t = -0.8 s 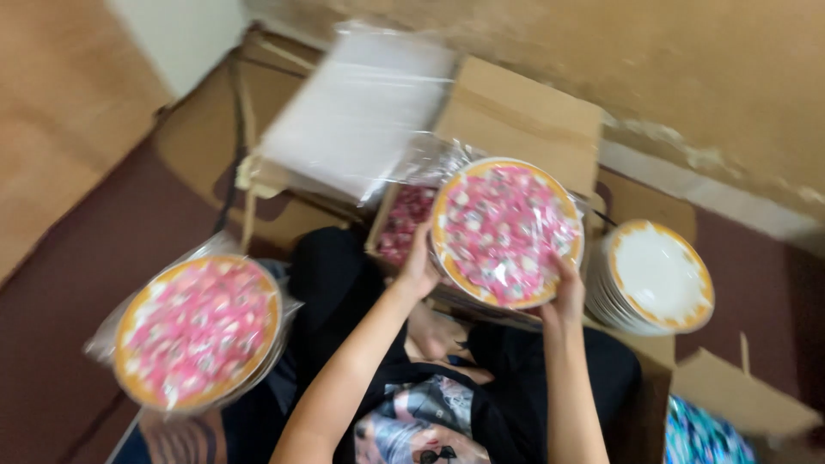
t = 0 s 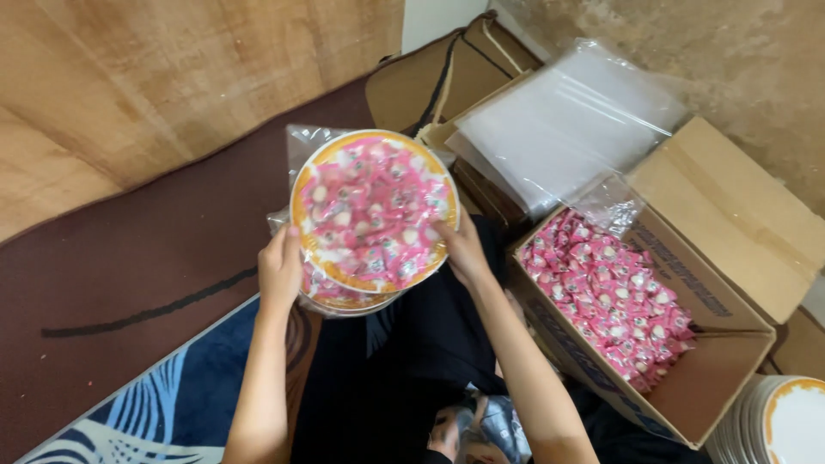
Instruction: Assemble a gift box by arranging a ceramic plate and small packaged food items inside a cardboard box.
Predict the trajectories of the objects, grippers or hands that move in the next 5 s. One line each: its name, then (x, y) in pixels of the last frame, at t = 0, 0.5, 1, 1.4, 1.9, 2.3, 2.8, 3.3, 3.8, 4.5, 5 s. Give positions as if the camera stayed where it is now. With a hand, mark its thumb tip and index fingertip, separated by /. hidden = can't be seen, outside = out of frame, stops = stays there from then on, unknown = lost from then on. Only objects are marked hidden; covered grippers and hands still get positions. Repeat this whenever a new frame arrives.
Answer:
plastic-wrapped plate of pink candies: (374, 210) (313, 253) (293, 266) (352, 280) stops
clear plastic bag: (567, 125) (567, 125) (567, 125) (567, 125) (567, 125) (641, 113) outside outside outside (793, 291) (784, 298)
left hand: (294, 233)/(306, 231) (256, 295)/(253, 293) (239, 317)/(224, 300) (245, 298)/(205, 289) (465, 194)/(469, 166) (482, 179)/(481, 174) (568, 278)/(577, 276) (549, 318)/(562, 293) (545, 263)/(542, 262) (543, 248)/(540, 243) (553, 266)/(554, 268)
right hand: (428, 223)/(439, 199) (361, 243)/(369, 209) (338, 250)/(343, 207) (485, 236)/(489, 209) (597, 321)/(597, 314) (612, 326)/(610, 321) (677, 329)/(686, 314) (653, 333)/(655, 307) (669, 328)/(674, 312) (644, 333)/(650, 305) (658, 319)/(649, 315)

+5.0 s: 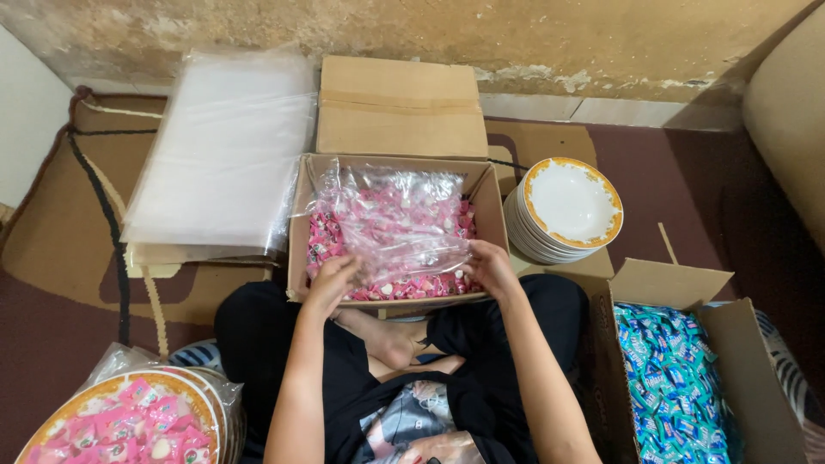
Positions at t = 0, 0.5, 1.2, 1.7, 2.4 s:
clear plastic bag: (400, 229) (415, 256) (429, 267) (411, 242) (411, 249)
left hand: (360, 257)/(364, 257) (363, 256)/(369, 263) (369, 262)/(379, 269) (341, 237)/(352, 242) (380, 263)/(360, 244)
right hand: (469, 241)/(463, 242) (477, 250)/(478, 255) (493, 240)/(492, 237) (473, 240)/(469, 242) (460, 250)/(457, 230)

